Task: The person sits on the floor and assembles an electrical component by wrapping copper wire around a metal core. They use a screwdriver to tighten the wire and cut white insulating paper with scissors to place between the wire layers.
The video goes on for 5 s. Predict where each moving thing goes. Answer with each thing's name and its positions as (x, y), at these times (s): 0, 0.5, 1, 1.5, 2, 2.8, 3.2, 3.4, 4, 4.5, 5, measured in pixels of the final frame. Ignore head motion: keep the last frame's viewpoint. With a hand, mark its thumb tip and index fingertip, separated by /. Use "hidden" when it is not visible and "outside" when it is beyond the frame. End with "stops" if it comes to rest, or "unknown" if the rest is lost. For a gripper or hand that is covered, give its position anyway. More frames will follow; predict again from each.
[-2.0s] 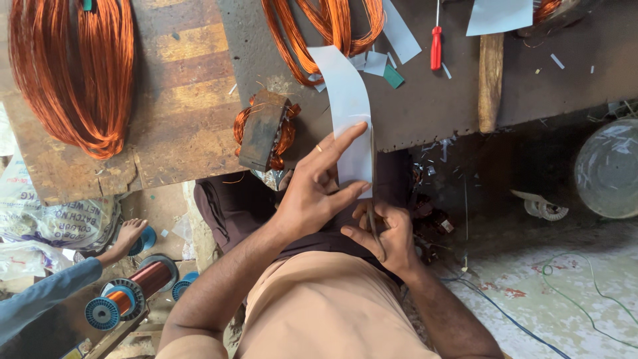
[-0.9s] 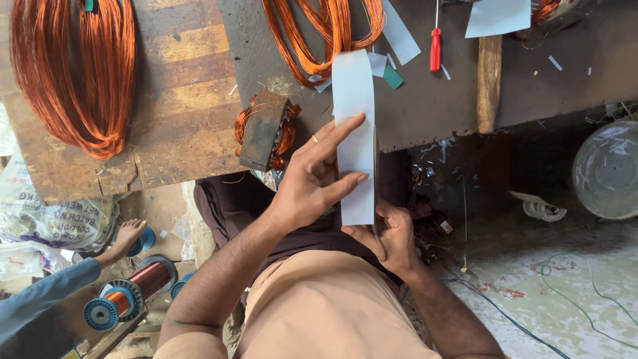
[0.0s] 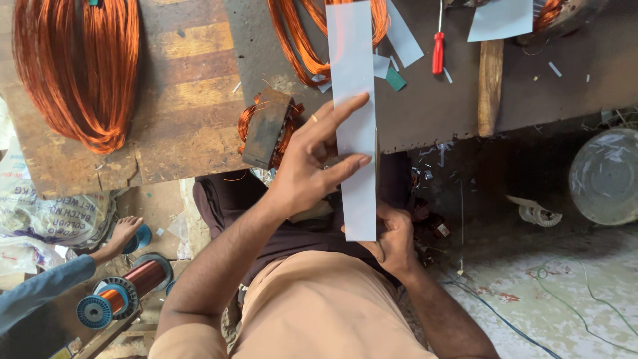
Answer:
long white insulating paper strip: (356, 122) (361, 143) (364, 158) (366, 175) (367, 180) (329, 160) (292, 188) (297, 195) (286, 134) stops
large metal scissors: (378, 179) (381, 182) (383, 182) (387, 179) (386, 180) (419, 184) (435, 178) (443, 169) (366, 175) (363, 170) (362, 169)
left hand: (365, 167)/(366, 101) (368, 184)/(368, 119) (370, 194)/(372, 128) (373, 180)/(376, 114) (374, 190)/(378, 122) (335, 162)/(255, 96) (367, 209)/(367, 199) (366, 185)/(370, 169) (365, 129)/(363, 110) (367, 128)/(363, 109) (361, 125)/(360, 106)
right hand: (351, 228)/(353, 214) (358, 221)/(356, 208) (358, 219)/(358, 209) (354, 222)/(360, 213) (358, 219)/(357, 204) (384, 220)/(379, 205) (383, 210)/(391, 188) (385, 191)/(395, 174) (340, 206)/(351, 195) (338, 199)/(351, 197) (337, 200)/(348, 188)

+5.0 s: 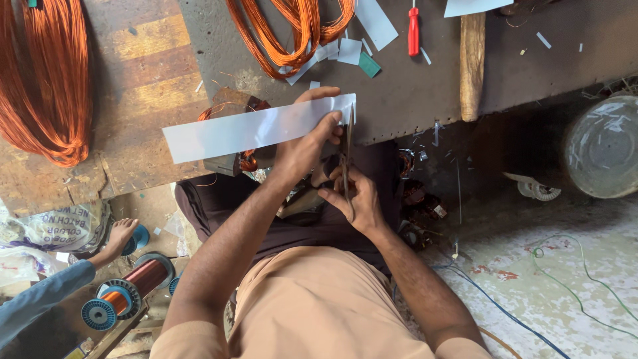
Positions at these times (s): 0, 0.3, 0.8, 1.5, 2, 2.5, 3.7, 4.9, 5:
long white insulating paper strip: (261, 128) (263, 126) (265, 129) (264, 127) (271, 123) (283, 123) (287, 118) (305, 118) (306, 118)

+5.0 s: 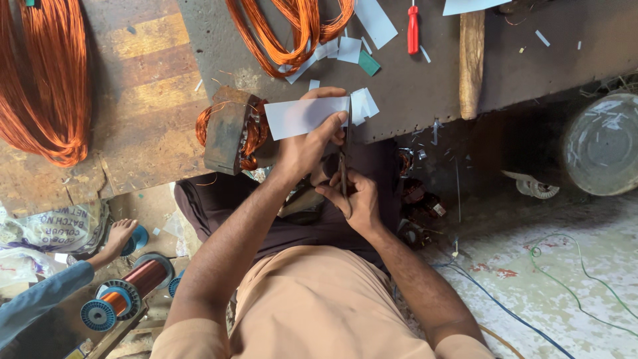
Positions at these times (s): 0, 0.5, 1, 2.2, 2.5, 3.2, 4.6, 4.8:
long white insulating paper strip: (307, 117) (311, 117) (311, 114) (326, 112) (328, 110) (329, 110) (335, 109) (341, 110)
right hand: (320, 190)/(332, 188) (316, 191)/(332, 178) (317, 192)/(331, 178) (319, 190)/(332, 188) (316, 192)/(330, 179) stops

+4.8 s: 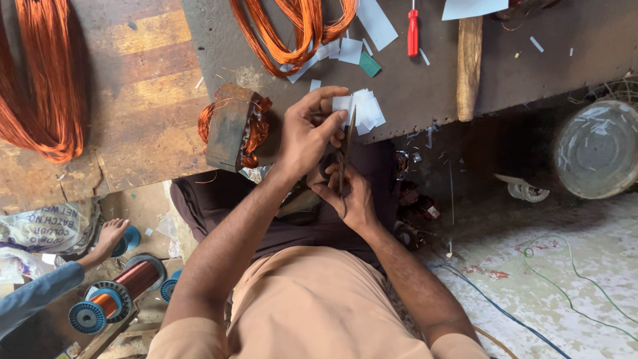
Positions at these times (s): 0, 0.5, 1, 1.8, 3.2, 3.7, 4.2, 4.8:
long white insulating paper strip: (342, 108) (343, 107) (337, 116) (333, 121) hidden hidden hidden hidden
large metal scissors: (344, 157) (344, 155) (344, 152) (338, 168) (414, 121) (420, 78) stops
metal stator core with copper windings: (231, 127) (231, 127) (231, 127) (231, 127) (231, 127) (231, 127) (231, 127) (250, 132)
pile of cut white paper pieces: (368, 111) (368, 111) (368, 111) (368, 111) (368, 111) (359, 94) (343, 88) (344, 95)
left hand: (345, 114)/(347, 92) (345, 115)/(348, 90) (338, 120)/(328, 116) (334, 131)/(336, 106) (362, 152)/(365, 125) (342, 167)/(340, 147) (252, 162)/(172, 128) (270, 157)/(215, 114)
right hand: (313, 188)/(330, 174) (317, 186)/(331, 186) (317, 186)/(327, 179) (313, 205)/(325, 189) (394, 156)/(416, 126) (371, 134)/(371, 111) (360, 77)/(361, 62) outside

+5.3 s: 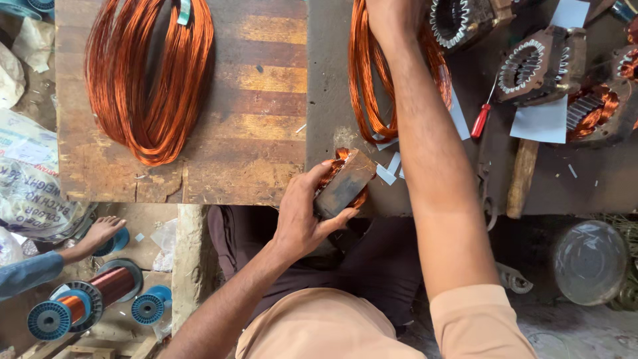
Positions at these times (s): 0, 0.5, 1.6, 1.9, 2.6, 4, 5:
metal stator core with copper windings: (344, 183) (339, 184) (362, 207) (362, 207) (362, 207) (362, 207) (348, 175)
small copper wire coil: hidden hidden (427, 277) (396, 273) (399, 353) (389, 245) (422, 257)
left hand: (352, 214)/(326, 163) (342, 219)/(312, 157) (416, 275)/(407, 286) (356, 265)/(354, 272) (361, 269)/(349, 282) (381, 257)/(387, 257) (326, 170)/(334, 163)

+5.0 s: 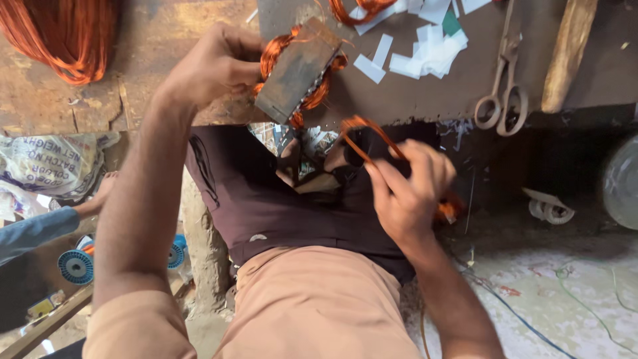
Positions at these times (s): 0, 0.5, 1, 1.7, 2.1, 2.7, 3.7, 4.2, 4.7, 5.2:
metal stator core with copper windings: (298, 72) (294, 71) (287, 73) (284, 73) (282, 74) (284, 65) (287, 68) (287, 68) (290, 72) (289, 75)
small copper wire coil: (399, 165) (373, 104) (368, 104) (365, 102) (363, 104) (343, 94) (347, 104) (347, 104) (354, 94) (365, 96)
small white paper piece: hidden hidden hidden hidden hidden hidden (339, 171) (325, 168) hidden hidden
left hand: (273, 71)/(283, 62) (281, 48)/(288, 35) (274, 57)/(277, 43) (276, 56)/(276, 43) (275, 53)/(272, 48) (284, 46)/(284, 30) (331, 178)/(338, 159) (268, 158)/(275, 157) (251, 54)/(244, 30) (279, 57)/(280, 43)
right hand: (368, 166)/(378, 161) (325, 90)/(333, 81) (323, 89)/(330, 84) (320, 90)/(329, 86) (328, 92)/(325, 82) (412, 89)/(410, 68) (343, 177)/(352, 162) (341, 163)/(348, 158) (321, 100)/(325, 94) (319, 97)/(322, 93)

